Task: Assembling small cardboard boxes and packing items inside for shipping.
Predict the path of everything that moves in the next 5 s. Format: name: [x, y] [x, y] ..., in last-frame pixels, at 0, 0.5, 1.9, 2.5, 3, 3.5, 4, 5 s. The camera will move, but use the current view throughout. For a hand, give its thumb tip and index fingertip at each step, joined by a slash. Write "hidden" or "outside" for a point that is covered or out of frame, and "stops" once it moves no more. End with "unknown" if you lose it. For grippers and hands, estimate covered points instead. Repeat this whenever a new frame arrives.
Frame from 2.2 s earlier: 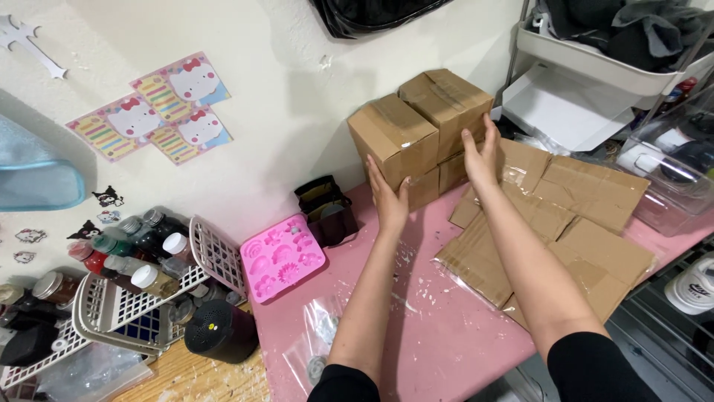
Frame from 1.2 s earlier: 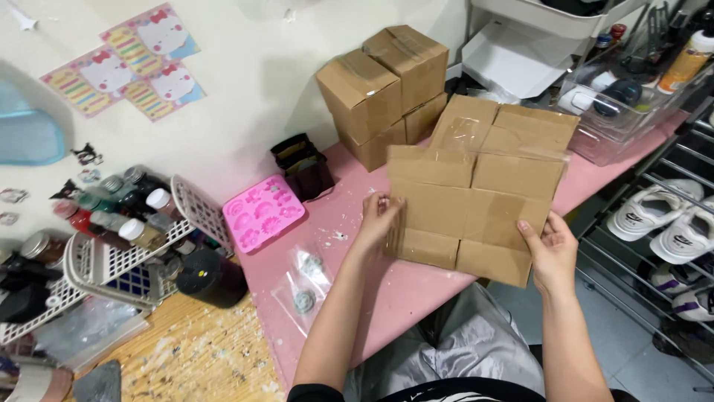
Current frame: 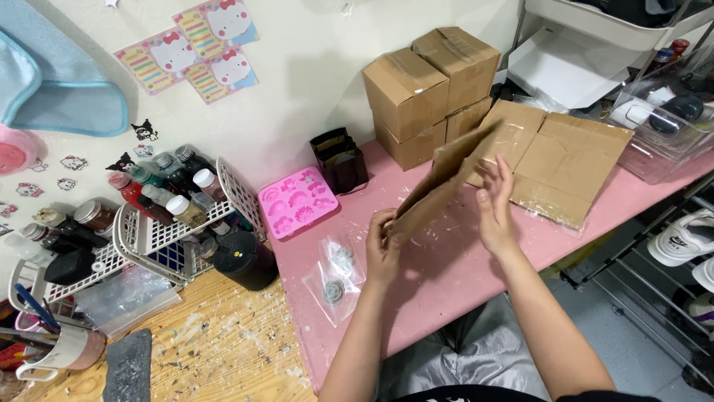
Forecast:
small cardboard box: [441, 188] [431, 195] [437, 243] [434, 243] [439, 242] [439, 236] [422, 229] [427, 225]
left hand: [400, 236]/[397, 214] [424, 238]/[382, 197] [420, 249]/[412, 228] [416, 227]/[412, 201] [437, 253]/[414, 200] [439, 248]/[413, 202] [423, 237]/[397, 200] [431, 225]/[421, 210]
right hand: [481, 190]/[498, 154] [454, 218]/[473, 210] [464, 234]/[463, 223] [454, 210]/[478, 171] [465, 203]/[459, 194] [464, 200]/[461, 194] [489, 185]/[480, 181] [452, 209]/[451, 198]

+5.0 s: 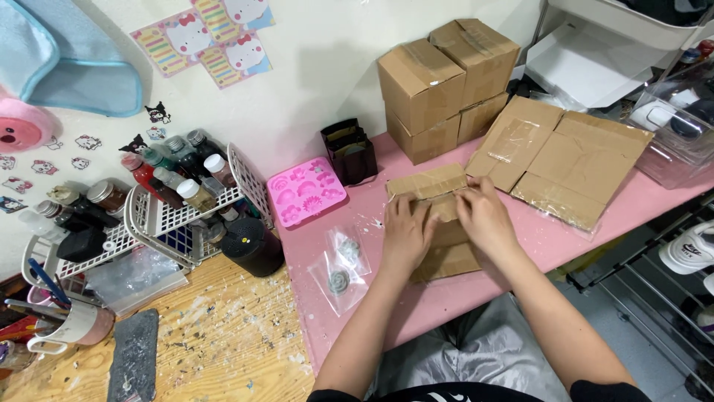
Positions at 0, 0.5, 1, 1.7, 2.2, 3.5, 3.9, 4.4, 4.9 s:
small cardboard box: [433, 218] [431, 217] [457, 174] [422, 215] [441, 221] [458, 223] [457, 226] [462, 232] [444, 228]
left hand: [437, 218]/[427, 202] [405, 196]/[389, 190] [418, 209]/[408, 179] [351, 219]/[353, 207] [410, 255]/[432, 227] [460, 280]/[421, 248] [459, 265]/[406, 231] [461, 269]/[458, 228] [450, 280]/[420, 263]
right hand: [459, 202]/[459, 192] [457, 191]/[466, 198] [484, 211]/[487, 201] [486, 271]/[482, 257] [448, 221]/[464, 211] [439, 252]/[458, 248] [428, 250]/[456, 249] [428, 249]/[453, 247] [430, 226]/[422, 206]

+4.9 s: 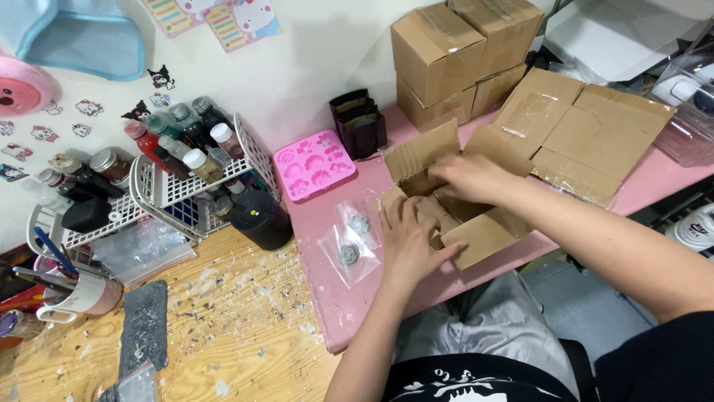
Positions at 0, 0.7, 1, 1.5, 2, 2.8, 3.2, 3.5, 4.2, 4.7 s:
small cardboard box: [457, 198] [458, 191] [455, 181] [456, 183] [450, 184] [454, 177] [456, 172] [457, 172] [454, 185] [471, 179]
small black gift bag: [363, 134] [363, 134] [363, 134] [356, 138] [356, 110] [458, 186] [472, 177] stops
clear packet with grey ornament: [357, 222] [357, 222] [357, 222] [357, 222] [357, 222] [357, 222] [357, 222] [356, 225] [447, 165] [441, 190]
left hand: [464, 247]/[433, 232] [456, 240]/[450, 229] [452, 234]/[440, 208] [449, 240]/[446, 204] [453, 235]/[446, 223] [455, 230]/[446, 215] [447, 215]/[439, 201] [447, 217]/[436, 202] [462, 230]/[429, 190] [437, 208]/[374, 174]
right hand: [442, 197]/[435, 177] [424, 168]/[415, 152] [354, 198]/[344, 186] [359, 134]/[357, 130] [361, 109]/[364, 96] [441, 180]/[459, 169] [356, 207]/[344, 183] [363, 215]/[367, 205] [460, 162]/[460, 152] [522, 162]/[534, 142]

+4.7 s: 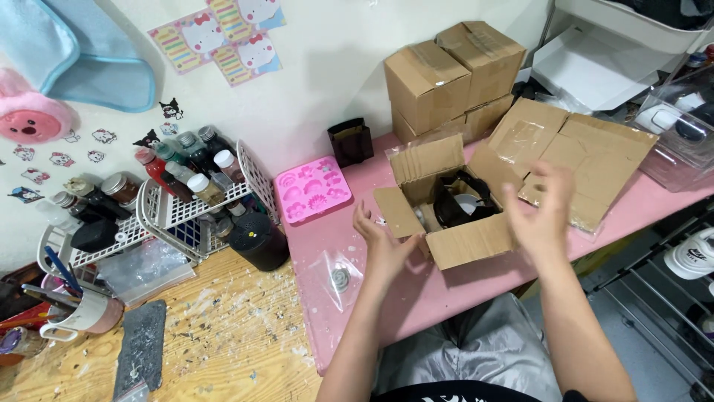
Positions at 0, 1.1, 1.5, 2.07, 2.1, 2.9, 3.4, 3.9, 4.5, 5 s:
small cardboard box: [452, 205] [442, 211] [438, 209] [440, 219] [440, 218] [432, 221] stops
left hand: [421, 233]/[359, 201] [416, 221]/[423, 212] [394, 206]/[400, 195] [421, 213]/[417, 189] [421, 214]/[421, 194] [447, 234]/[422, 192] [445, 235]/[430, 197] [443, 233]/[438, 204] [433, 232]/[427, 218] [439, 229]/[423, 214]
right hand: [497, 191]/[507, 171] [487, 289]/[459, 213] [469, 225]/[465, 210] [460, 222]/[479, 170] [460, 222]/[480, 170] [446, 204]/[441, 197] [451, 214]/[440, 202] [455, 213]/[459, 183] [460, 202]/[474, 207] [462, 206]/[471, 221]

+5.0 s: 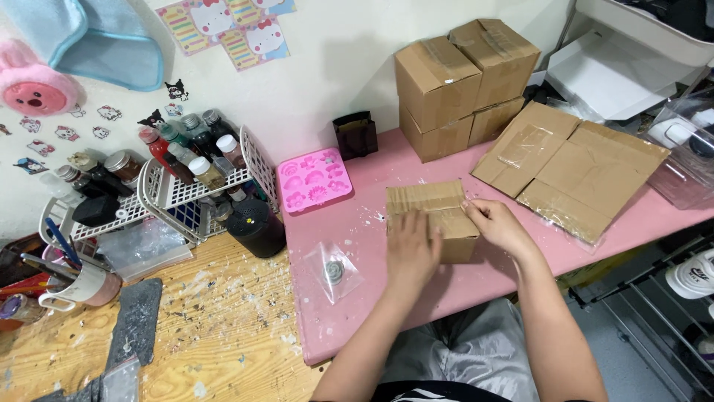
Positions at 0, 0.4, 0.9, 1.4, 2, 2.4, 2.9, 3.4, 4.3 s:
small cardboard box: [433, 221] [434, 219] [438, 218] [437, 221] [433, 223] [433, 219] [439, 213] [447, 211] [418, 192]
left hand: [437, 227]/[422, 211] [395, 207]/[387, 216] [424, 200]/[398, 185] [411, 203]/[403, 184] [404, 189]/[405, 180] [409, 182]/[411, 180] [399, 175]/[409, 177] [403, 180]/[410, 183] [366, 140]/[360, 116]
right hand: [463, 206]/[471, 222] [462, 212]/[469, 232] [457, 217]/[464, 237] [458, 220]/[465, 238] [451, 236]/[436, 217] [448, 240]/[440, 228] [441, 264]/[448, 219] [480, 234]/[485, 211] [441, 210]/[446, 211]

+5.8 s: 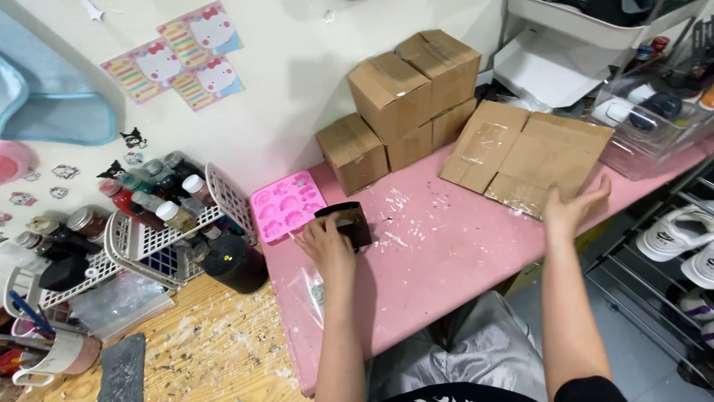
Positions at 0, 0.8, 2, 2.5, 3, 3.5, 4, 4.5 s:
small cardboard box: [528, 159] [485, 206] [463, 228] [458, 210] [442, 198] [438, 195] [453, 211] [442, 227]
left hand: [340, 238]/[337, 218] [410, 212]/[412, 195] [445, 256]/[443, 231] [432, 248]/[431, 231] [439, 254]/[435, 213] [406, 204]/[386, 190] [416, 195]/[411, 193] [426, 219]/[415, 200]
right hand: [558, 189]/[615, 175] [534, 226]/[549, 197] [473, 211]/[489, 169] [473, 220]/[521, 164] [448, 220]/[470, 157] [488, 210]/[496, 165] [504, 174]/[499, 164] [492, 237]/[471, 229]

